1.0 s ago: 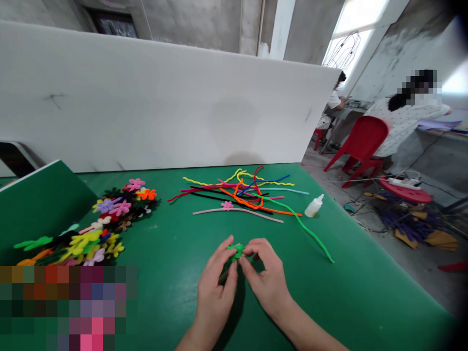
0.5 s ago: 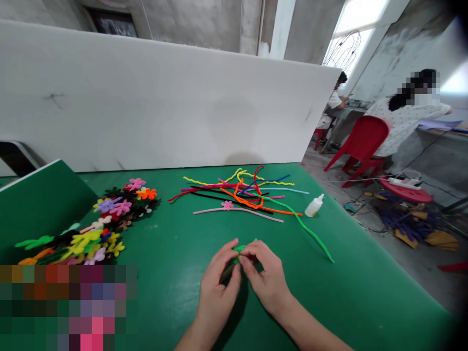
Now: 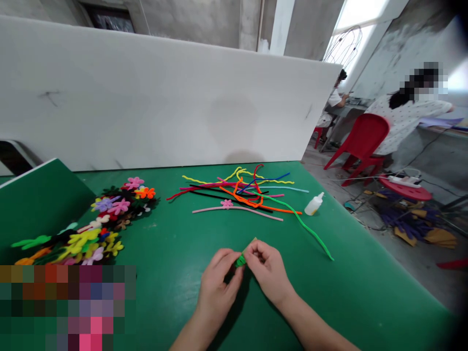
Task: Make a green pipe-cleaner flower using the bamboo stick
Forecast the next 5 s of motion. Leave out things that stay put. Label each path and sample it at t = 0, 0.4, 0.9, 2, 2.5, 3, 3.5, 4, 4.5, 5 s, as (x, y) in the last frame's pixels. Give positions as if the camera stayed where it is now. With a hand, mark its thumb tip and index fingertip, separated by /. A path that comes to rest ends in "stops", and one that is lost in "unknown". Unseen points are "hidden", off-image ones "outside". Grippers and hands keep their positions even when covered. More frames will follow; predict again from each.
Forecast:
green pipe-cleaner flower: (241, 260) (243, 260) (242, 260) (239, 258) (235, 255) (237, 252) (239, 251) (241, 249) (238, 256) (236, 257)
left hand: (241, 266)/(246, 260) (244, 264)/(247, 260) (243, 261)/(245, 260) (242, 260)/(246, 261) (240, 258)/(242, 257) (238, 259)/(242, 251) (239, 259)/(241, 253) (240, 258)/(239, 252) (242, 262)/(240, 253) (242, 261)/(247, 263)
right hand: (246, 253)/(250, 263) (245, 250)/(251, 261) (243, 248)/(250, 260) (243, 258)/(249, 267) (245, 257)/(236, 255) (247, 254)/(238, 254) (249, 253)/(242, 252) (249, 251)/(245, 250) (248, 257)/(240, 257) (247, 260)/(239, 258)

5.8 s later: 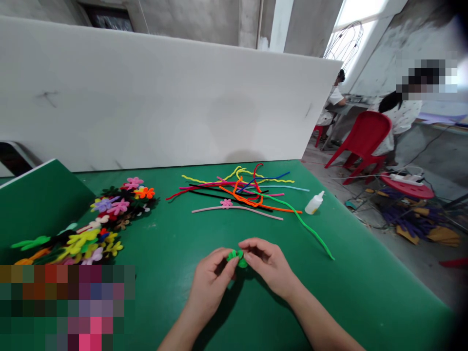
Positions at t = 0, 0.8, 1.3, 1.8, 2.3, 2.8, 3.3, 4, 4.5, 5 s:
left hand: (239, 259)/(242, 265) (239, 263)/(241, 272) (241, 263)/(240, 276) (244, 263)/(244, 266) (241, 259)/(242, 263) (243, 262)/(243, 273) (245, 267)/(243, 273) (241, 261)/(242, 274) stops
right hand: (245, 257)/(239, 250) (242, 259)/(240, 262) (243, 258)/(243, 263) (243, 256)/(243, 260) (242, 257)/(240, 257) (244, 262)/(242, 266) stops

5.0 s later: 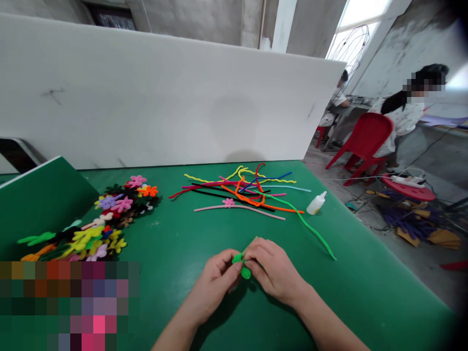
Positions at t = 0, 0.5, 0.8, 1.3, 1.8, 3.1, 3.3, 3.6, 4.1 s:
green pipe-cleaner flower: (241, 264) (240, 263) (249, 267) (243, 262) (242, 266) (238, 256) (233, 251) (238, 254) (240, 255)
left hand: (244, 261)/(243, 272) (242, 265)/(243, 275) (242, 273)/(249, 276) (245, 259)/(244, 263) (247, 263)/(243, 272) (242, 255)/(242, 260) (236, 252)/(237, 256) (241, 256)/(242, 256) (243, 256)/(243, 261)
right hand: (247, 263)/(244, 266) (249, 262)/(249, 268) (253, 266)/(254, 271) (248, 260)/(242, 254) (248, 263)/(247, 269) (245, 247)/(249, 260) (240, 258)/(246, 268) (243, 252)/(252, 266) (247, 248)/(246, 258)

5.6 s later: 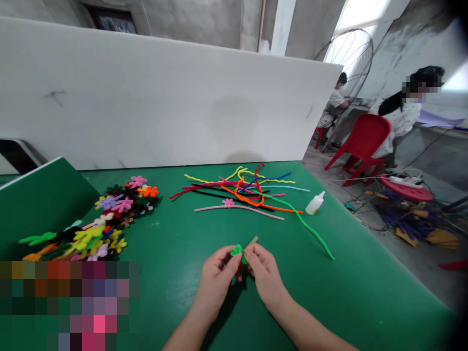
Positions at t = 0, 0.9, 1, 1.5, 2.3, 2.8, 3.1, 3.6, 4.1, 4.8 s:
left hand: (243, 255)/(243, 253) (240, 252)/(244, 253) (240, 251)/(243, 252) (240, 259)/(245, 251) (243, 264)/(250, 260) (240, 265)/(246, 265) (241, 261)/(244, 262) (238, 255)/(238, 254) (240, 255)/(240, 255) (245, 260)/(245, 265)
right hand: (245, 249)/(247, 264) (244, 253)/(245, 269) (243, 253)/(243, 270) (249, 252)/(247, 249) (247, 253)/(253, 262) (245, 251)/(251, 261) (248, 247)/(248, 255) (240, 256)/(247, 267) (246, 250)/(243, 249) (244, 255)/(245, 261)

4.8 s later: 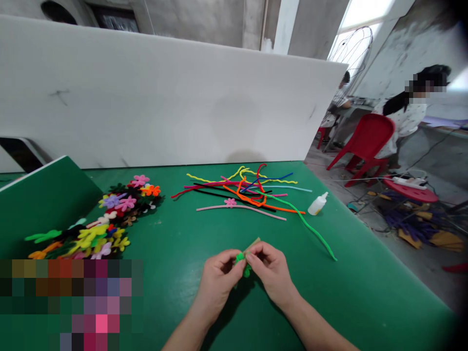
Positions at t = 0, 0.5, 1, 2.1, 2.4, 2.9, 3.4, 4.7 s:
left hand: (248, 260)/(248, 265) (249, 261)/(248, 262) (246, 256)/(248, 261) (247, 257)/(247, 259) (249, 263)/(249, 270) (246, 263)/(246, 268) (244, 271)/(250, 274) (246, 267)/(251, 273)
right hand: (247, 255)/(247, 261) (248, 252)/(249, 258) (248, 253)/(248, 258) (251, 247)/(246, 247) (249, 262)/(247, 261) (249, 262)/(248, 267) (248, 261)/(254, 271) (248, 260)/(254, 269)

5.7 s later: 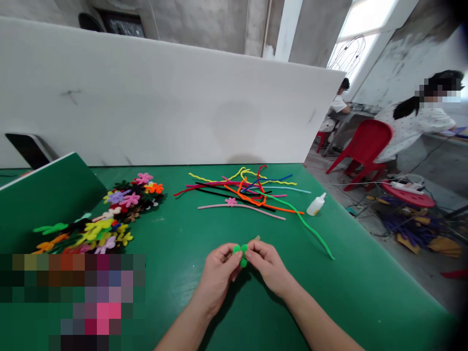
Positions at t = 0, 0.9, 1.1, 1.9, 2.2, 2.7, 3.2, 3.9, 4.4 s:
left hand: (245, 251)/(243, 254) (243, 251)/(242, 249) (245, 251)/(243, 248) (250, 253)/(248, 254) (251, 256)/(249, 252) (250, 252)/(249, 249) (249, 252)/(251, 249) (251, 257)/(253, 254) (248, 258)/(250, 255)
right hand: (244, 250)/(250, 261) (245, 245)/(249, 252) (244, 244)/(249, 254) (251, 250)/(254, 257) (253, 248)/(255, 255) (254, 248)/(253, 254) (253, 250)/(253, 255) (252, 252)/(254, 255) (252, 257)/(253, 262)

